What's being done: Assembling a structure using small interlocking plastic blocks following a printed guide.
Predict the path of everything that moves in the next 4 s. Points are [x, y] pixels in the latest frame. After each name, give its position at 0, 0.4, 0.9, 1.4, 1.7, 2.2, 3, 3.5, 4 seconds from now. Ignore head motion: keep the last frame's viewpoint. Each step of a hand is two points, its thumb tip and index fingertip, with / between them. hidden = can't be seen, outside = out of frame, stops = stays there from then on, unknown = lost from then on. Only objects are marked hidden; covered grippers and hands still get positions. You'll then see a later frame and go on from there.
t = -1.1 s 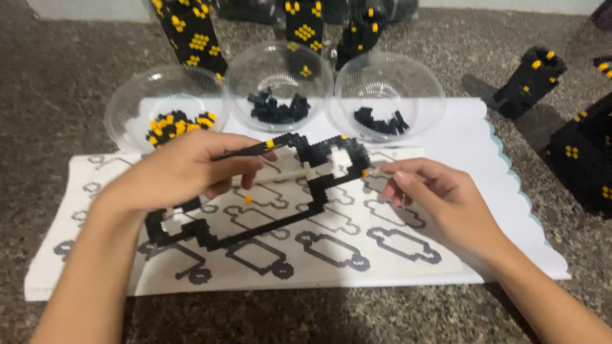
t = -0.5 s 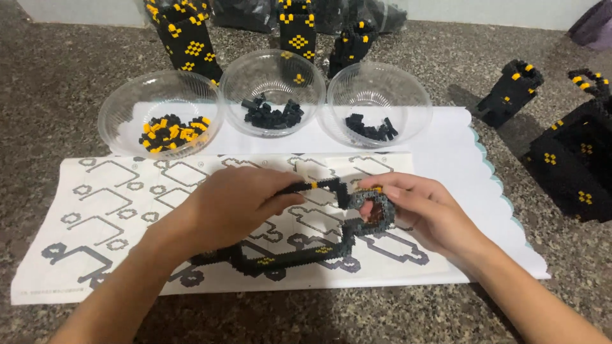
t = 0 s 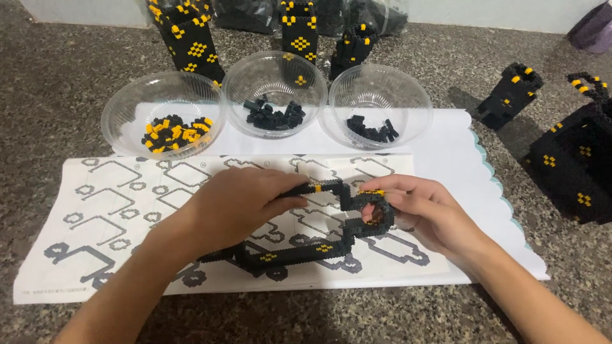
black and yellow block frame: [282, 226] [287, 230] [312, 233] [325, 228] [325, 231] [324, 224] [275, 238] [277, 257] [279, 260]
left hand: [302, 201]/[307, 178] [307, 214]/[313, 187] [314, 271]/[322, 229] [326, 266]/[324, 228] [325, 267]/[323, 228] [321, 253]/[327, 216] [295, 209]/[306, 204] [303, 226]/[310, 230] [296, 238]/[299, 210]
right hand: [391, 198]/[364, 190] [391, 200]/[365, 200] [406, 216]/[385, 203] [396, 247]/[403, 208] [397, 244]/[405, 210] [393, 240]/[399, 200] [376, 265]/[355, 206] [378, 282]/[350, 235] [375, 281]/[349, 232]

